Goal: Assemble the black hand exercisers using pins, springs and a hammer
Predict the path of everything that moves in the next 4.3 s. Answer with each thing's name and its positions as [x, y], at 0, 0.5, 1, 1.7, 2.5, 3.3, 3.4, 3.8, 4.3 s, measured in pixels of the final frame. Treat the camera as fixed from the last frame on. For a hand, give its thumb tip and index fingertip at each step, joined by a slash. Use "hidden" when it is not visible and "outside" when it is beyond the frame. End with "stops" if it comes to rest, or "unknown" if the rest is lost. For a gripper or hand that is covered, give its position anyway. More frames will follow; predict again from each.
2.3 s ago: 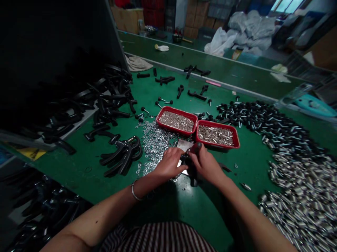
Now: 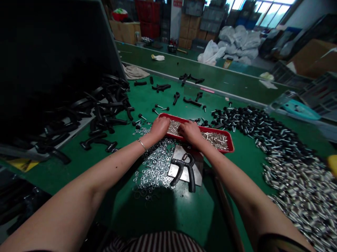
left hand: [168, 123]/[168, 123] [184, 160]/[183, 161] [186, 164]/[184, 164] [176, 139]/[179, 138] [168, 123]/[168, 124] [173, 161]/[174, 161] [173, 164]/[174, 164] [179, 157]/[181, 157] [189, 152]/[188, 153]
right hand: [181, 131]/[181, 130] [182, 129]/[182, 129] [192, 136]/[191, 135] [202, 164]/[202, 162] [188, 166]/[186, 166] [188, 166]/[187, 169] [188, 166]/[187, 168] [195, 163]/[195, 164] [202, 171]/[200, 173]

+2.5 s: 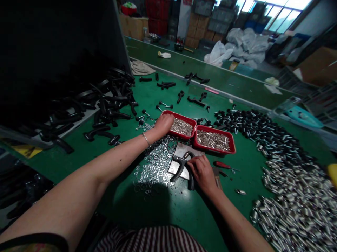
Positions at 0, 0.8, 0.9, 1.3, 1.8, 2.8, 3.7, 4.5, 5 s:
wooden-handled claw hammer: [220, 193] [220, 193] [220, 193] [220, 193] [220, 193] [220, 193] [220, 193] [213, 172] [229, 197]
left hand: [171, 121]/[172, 121] [176, 158]/[176, 158] [175, 161]/[176, 161] [182, 155]/[183, 154] [191, 150]/[190, 151] [193, 153]/[190, 154] [195, 188]/[194, 191] [186, 168]/[188, 168] [183, 165]/[182, 166]
right hand: [190, 164]/[187, 164] [189, 164]/[188, 167] [189, 164]/[188, 166] [197, 161]/[197, 162] [203, 170]/[201, 172] [204, 171]/[202, 173] [201, 188]/[201, 189] [212, 174]/[207, 168] [227, 193]/[217, 195]

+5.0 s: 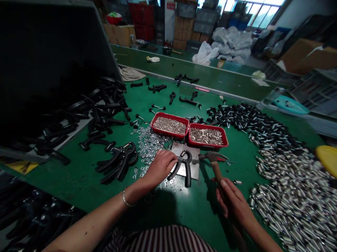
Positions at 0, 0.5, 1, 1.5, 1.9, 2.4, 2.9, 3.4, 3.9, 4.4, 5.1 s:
wooden-handled claw hammer: [222, 186] [222, 198] [222, 198] [222, 198] [222, 198] [222, 198] [222, 198] [229, 204] [215, 181] [205, 171] [219, 184]
red-handled screwdriver: [223, 160] [219, 155] [202, 153] [198, 152] [187, 162] [191, 157] [229, 161] [227, 165] stops
black hand exerciser: [182, 165] [184, 167] [183, 166] [182, 166] [182, 165] [181, 170] [183, 168] [185, 168] [180, 168] [179, 165] [111, 154]
left hand: [177, 162]/[177, 163] [181, 172]/[181, 172] [180, 172]/[181, 171] [180, 171]/[180, 171] [180, 172]/[182, 171] [180, 170]/[182, 168] [184, 162]/[183, 162] [184, 164]/[184, 164] [175, 173]/[172, 171] [172, 170]/[172, 170] [111, 161]/[109, 160]
right hand: [220, 183]/[212, 186] [223, 157]/[222, 157] [197, 153]/[199, 153] [194, 153]/[194, 152] [185, 161]/[185, 158] [188, 158]/[188, 154] [227, 167]/[226, 162] [222, 199]/[219, 191] [215, 185]/[212, 189] [204, 169]/[205, 178] [215, 187]/[213, 183]

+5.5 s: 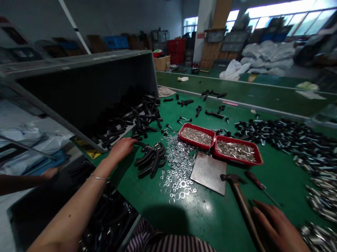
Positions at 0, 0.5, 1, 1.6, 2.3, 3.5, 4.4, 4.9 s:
black exerciser handle: hidden hidden hidden hidden hidden [191, 140] [203, 170] [202, 178]
steel coil spring: hidden [304, 188] [268, 182] [224, 175] [216, 179] [227, 158] [222, 172] [217, 174]
right hand: [252, 209]/[247, 202] [304, 196]/[298, 194] unknown

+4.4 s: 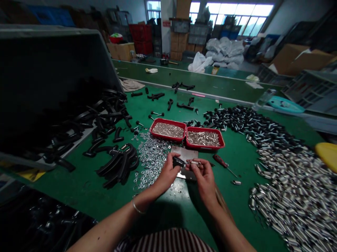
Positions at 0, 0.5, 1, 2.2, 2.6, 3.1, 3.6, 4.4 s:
black exerciser handle: [177, 164] [177, 173] [164, 183] [178, 169] [180, 171] [169, 165] [178, 170] [183, 170]
steel coil spring: [194, 163] [190, 165] [172, 162] [175, 153] [177, 154] [164, 148] [176, 153] [179, 152]
black-knobbed adjusting screw: hidden hidden hidden hidden hidden hidden [228, 130] [196, 158]
left hand: [179, 167]/[179, 156] [184, 169]/[180, 159] [168, 168]/[169, 169] [180, 154]/[181, 155] [183, 156]/[184, 157] [173, 148]/[172, 150] [185, 153]/[184, 157] [186, 152]/[186, 156]
right hand: [195, 165]/[196, 162] [189, 166]/[189, 162] [174, 155]/[171, 156] [188, 162]/[187, 158] [185, 168]/[185, 165] [204, 189]/[195, 179] [229, 128]/[226, 127] [200, 158]/[201, 153]

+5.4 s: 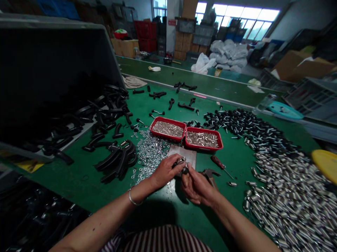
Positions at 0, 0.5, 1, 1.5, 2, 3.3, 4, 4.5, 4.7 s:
wooden-handled claw hammer: [215, 188] [215, 188] [215, 188] [215, 188] [220, 200] [220, 183] [214, 181] stops
black exerciser handle: [178, 168] [176, 171] [177, 175] [181, 163] [177, 161] [180, 164] [181, 165] [185, 172] [185, 169]
steel coil spring: [181, 160] [176, 158] [179, 171] [185, 164] [188, 159] [189, 160] [189, 168] [197, 166] [193, 166]
black-knobbed adjusting screw: [185, 170] [183, 170] [184, 179] [182, 173] [181, 168] [181, 168] [186, 161] [188, 165] [185, 166]
left hand: [185, 163]/[183, 165] [180, 162]/[182, 162] [181, 169]/[182, 169] [193, 158]/[191, 155] [195, 137]/[195, 138] [188, 162]/[185, 157] [188, 173]/[184, 153] [176, 115]/[177, 112] [202, 121]/[204, 122]
right hand: [188, 167]/[182, 183] [181, 174]/[181, 178] [186, 172]/[177, 184] [210, 165]/[209, 162] [216, 200]/[215, 191] [215, 179]/[212, 172] [205, 170]/[206, 158] [196, 167]/[194, 164] [193, 166]/[191, 163]

